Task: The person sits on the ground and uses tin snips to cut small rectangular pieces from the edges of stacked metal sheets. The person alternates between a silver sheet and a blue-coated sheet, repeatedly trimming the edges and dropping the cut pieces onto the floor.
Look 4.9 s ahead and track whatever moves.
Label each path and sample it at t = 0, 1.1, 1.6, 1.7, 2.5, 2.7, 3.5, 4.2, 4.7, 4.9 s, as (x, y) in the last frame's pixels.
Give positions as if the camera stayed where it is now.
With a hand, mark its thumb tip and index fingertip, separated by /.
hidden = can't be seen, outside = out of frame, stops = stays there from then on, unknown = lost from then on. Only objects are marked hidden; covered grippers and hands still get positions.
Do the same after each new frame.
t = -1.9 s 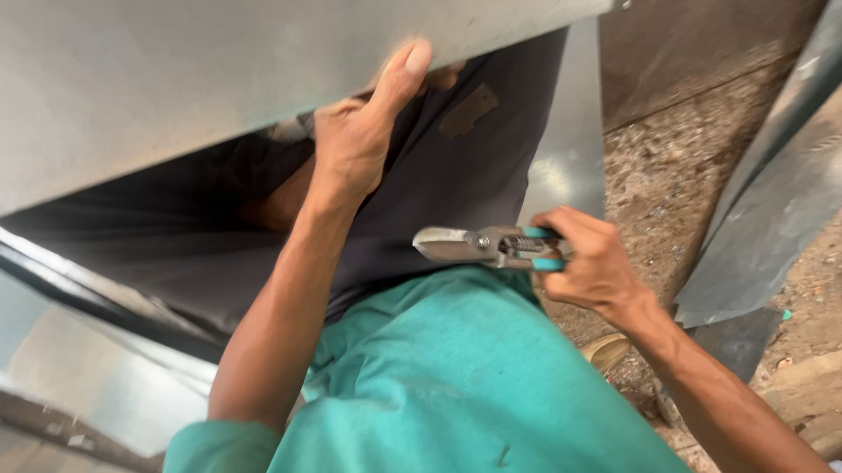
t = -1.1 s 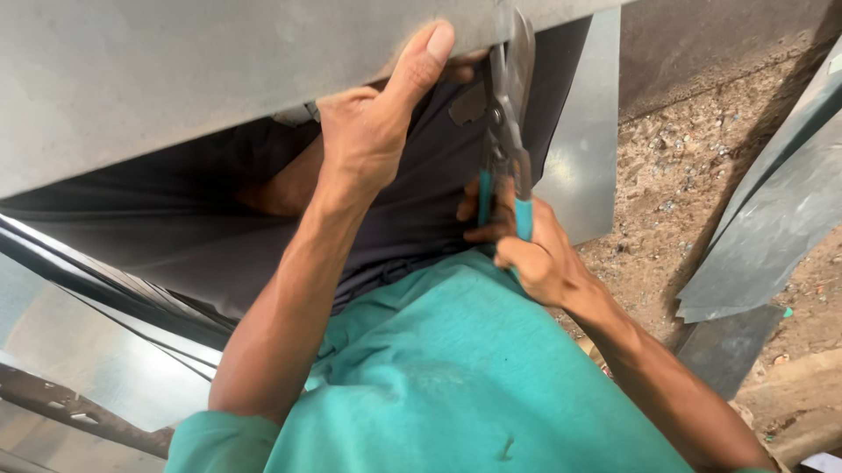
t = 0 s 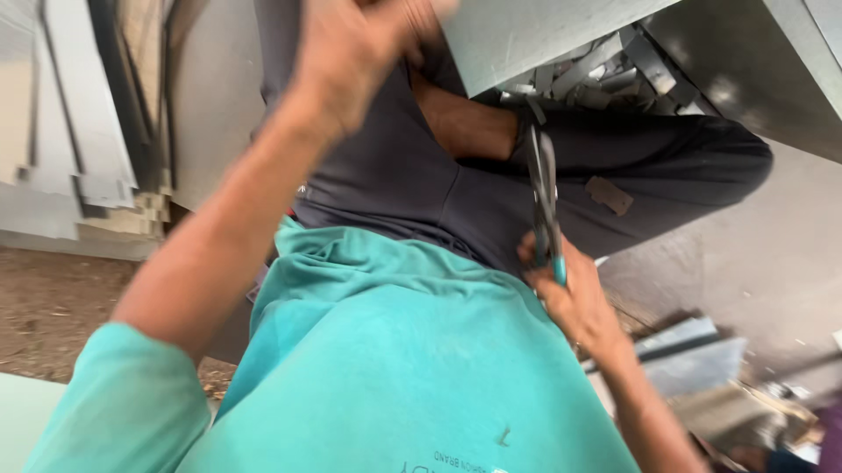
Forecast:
teal-handled tin snips: (543, 184) (516, 124) (496, 89) (492, 80) (572, 113) (503, 65) (504, 83) (595, 225) (589, 214) (624, 208)
large silver metal sheet: hidden (544, 3) outside outside outside outside (544, 13) (603, 71) (587, 64) (577, 56)
rectangular silver offcut: hidden (471, 64) (470, 69) (433, 53) hidden hidden hidden hidden hidden hidden
right hand: (543, 280)/(534, 254) (532, 208)/(522, 194) (525, 193)/(517, 182) (527, 187)/(520, 179) (587, 209)/(562, 174) (559, 166)/(520, 128) (561, 180)/(538, 163) (520, 280)/(523, 226) (509, 256)/(513, 225) (532, 241)/(533, 222)

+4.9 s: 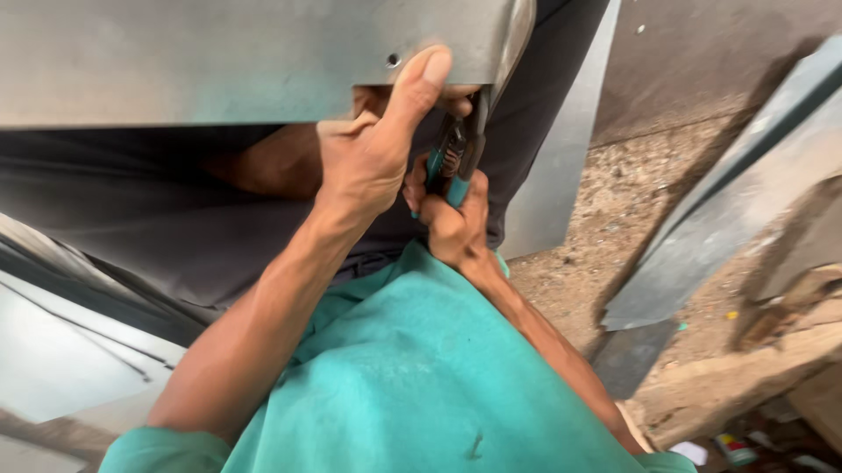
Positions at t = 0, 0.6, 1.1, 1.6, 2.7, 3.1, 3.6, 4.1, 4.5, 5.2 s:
teal-handled tin snips: (474, 116) (385, 147) (393, 135) (432, 166) (386, 202) (399, 218) (418, 241) stops
large silver metal sheet: (237, 59) (107, 297) outside hidden hidden hidden hidden hidden hidden hidden
narrow silver offcut: hidden hidden (279, 100) (298, 160) (308, 171) stops
left hand: (434, 80)/(439, 56) (233, 215)/(226, 194) (256, 157)/(253, 150) (242, 168)/(207, 126) (390, 25)/(408, 21) (581, 343)/(623, 346) (281, 158)/(299, 137) (123, 25)/outside outside (174, 142)/outside
right hand: (431, 206)/(416, 189) (437, 217)/(422, 202) (471, 211)/(460, 193) (495, 212)/(498, 181) (383, 172)/(373, 162) (354, 138)/(345, 125) unknown

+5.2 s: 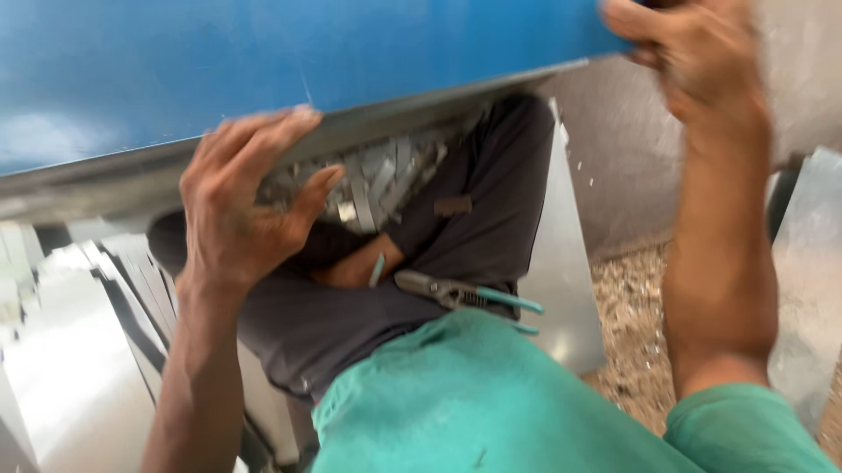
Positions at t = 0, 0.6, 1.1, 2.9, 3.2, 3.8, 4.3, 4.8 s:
teal-handled tin snips: (441, 289) (441, 289) (441, 289) (441, 289) (441, 289) (486, 303) (407, 254) (430, 239)
blue-coated metal sheet: (283, 63) (314, 153) (339, 167) hidden (385, 193) (326, 242) (351, 252) (333, 258)
small dark metal template: (453, 205) (442, 212) (567, 192) (581, 192) (547, 211) (479, 248) stops
left hand: (335, 176)/(311, 126) (368, 202)/(417, 129) (437, 180)/(495, 145) unknown
right hand: (604, 18)/(624, 25) (447, 222)/(448, 202) (562, 206)/(569, 197) (573, 180)/(581, 164) (524, 294)/(531, 264) (541, 326)/(525, 318) (532, 280)/(507, 265) (539, 264)/(528, 261)

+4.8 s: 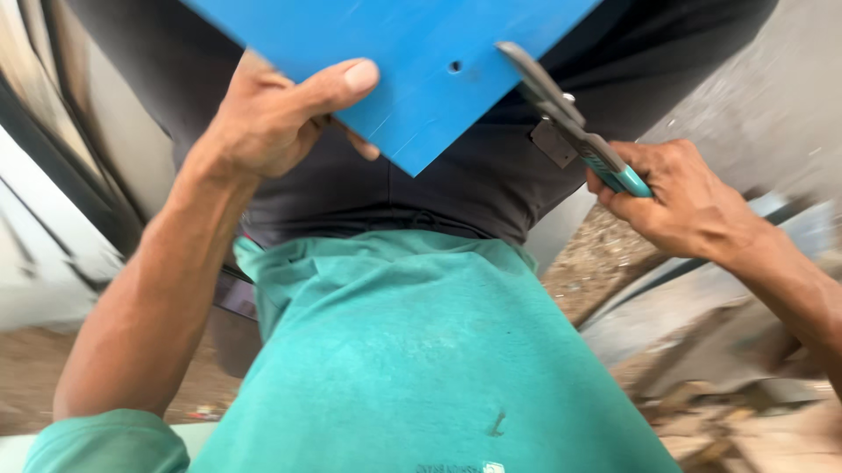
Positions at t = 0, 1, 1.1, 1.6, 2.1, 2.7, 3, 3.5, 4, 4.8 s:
teal-handled tin snips: (563, 116) (628, 149) (631, 144) (671, 123) (715, 91) (667, 100) (667, 86) (672, 138) (557, 123) (539, 102)
blue-coated metal sheet: (408, 55) (534, 2) (530, 4) outside outside outside outside outside (528, 29) (520, 12)
left hand: (371, 70)/(387, 61) (615, 78)/(605, 80) (615, 80)/(614, 72) (628, 81)/(620, 83) (613, 89)/(606, 92) (704, 33)/(691, 32) (624, 38)/(597, 66) (618, 39)/(603, 54) (506, 87)/(494, 35) (462, 94)/(484, 36)
right hand: (617, 206)/(600, 191) (516, 239)/(507, 191) (520, 227)/(504, 200) (545, 192)/(532, 183) (568, 160)/(547, 157) (514, 196)/(513, 142) (527, 158)/(518, 136) (533, 231)/(521, 191) (628, 224)/(591, 179) (629, 198)/(613, 192)

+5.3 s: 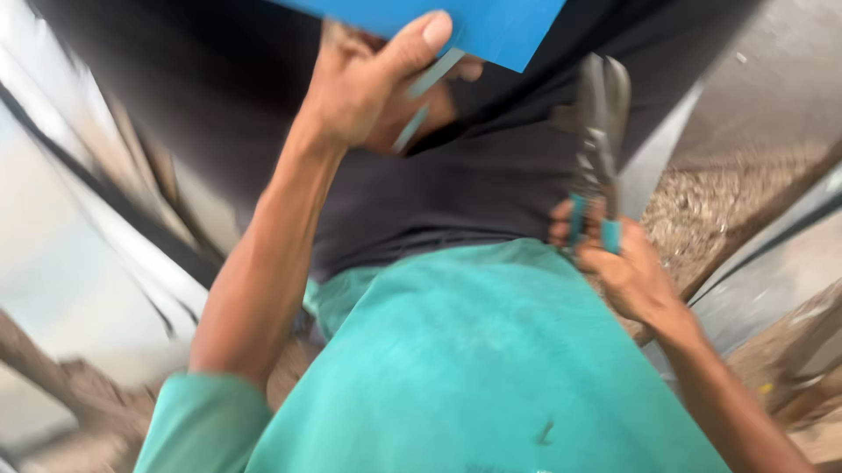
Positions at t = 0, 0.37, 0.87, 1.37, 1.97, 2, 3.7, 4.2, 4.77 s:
teal-handled tin snips: (596, 147) (594, 109) (600, 155) (612, 105) (592, 54) (591, 55) (746, 71) (418, 28) (464, 35)
blue-coated metal sheet: (480, 24) outside outside hidden hidden hidden hidden hidden (128, 111)
left hand: (441, 32)/(462, 35) (630, 17)/(619, 37) outside outside (433, 7)/(433, 39) (432, 6)/(430, 40) unknown
right hand: (586, 257)/(558, 215) (560, 217)/(549, 181) (578, 241)/(564, 231) (625, 215)/(598, 184) (627, 157)/(601, 133) (627, 155)/(601, 133) (661, 140)/(644, 130) (483, 136)/(453, 110) (483, 160)/(464, 132)

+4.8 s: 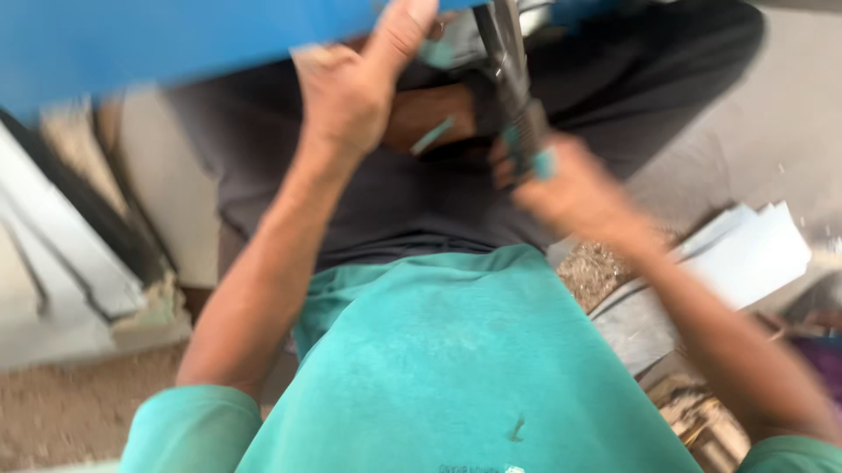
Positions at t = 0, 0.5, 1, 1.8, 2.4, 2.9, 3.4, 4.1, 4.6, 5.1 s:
teal-handled tin snips: (509, 72) (492, 99) (534, 200) (505, 204) (505, 204) (505, 204) (505, 204) (505, 204) (505, 204) (499, 214)
blue-coated metal sheet: (184, 37) (235, 52) (242, 29) (264, 113) (431, 70) (494, 84) (478, 89) (506, 87) (476, 20) (551, 41)
left hand: (427, 6)/(435, 5) (474, 55)/(467, 96) (518, 13)/(514, 24) (36, 118)/outside (446, 127)/(430, 117) (548, 106)/(526, 146) (556, 96)/(545, 116) (556, 111)/(536, 144) (559, 109)/(548, 121) (589, 89)/(579, 99)
right hand: (510, 185)/(491, 156) (445, 190)/(444, 189) (546, 265)/(548, 259) (644, 27)/(631, 43) (596, 164)/(627, 142) (668, 117)/(649, 129) (675, 121)/(657, 134) (697, 89)/(685, 96) (628, 136)/(637, 135) (531, 276)/(535, 256)

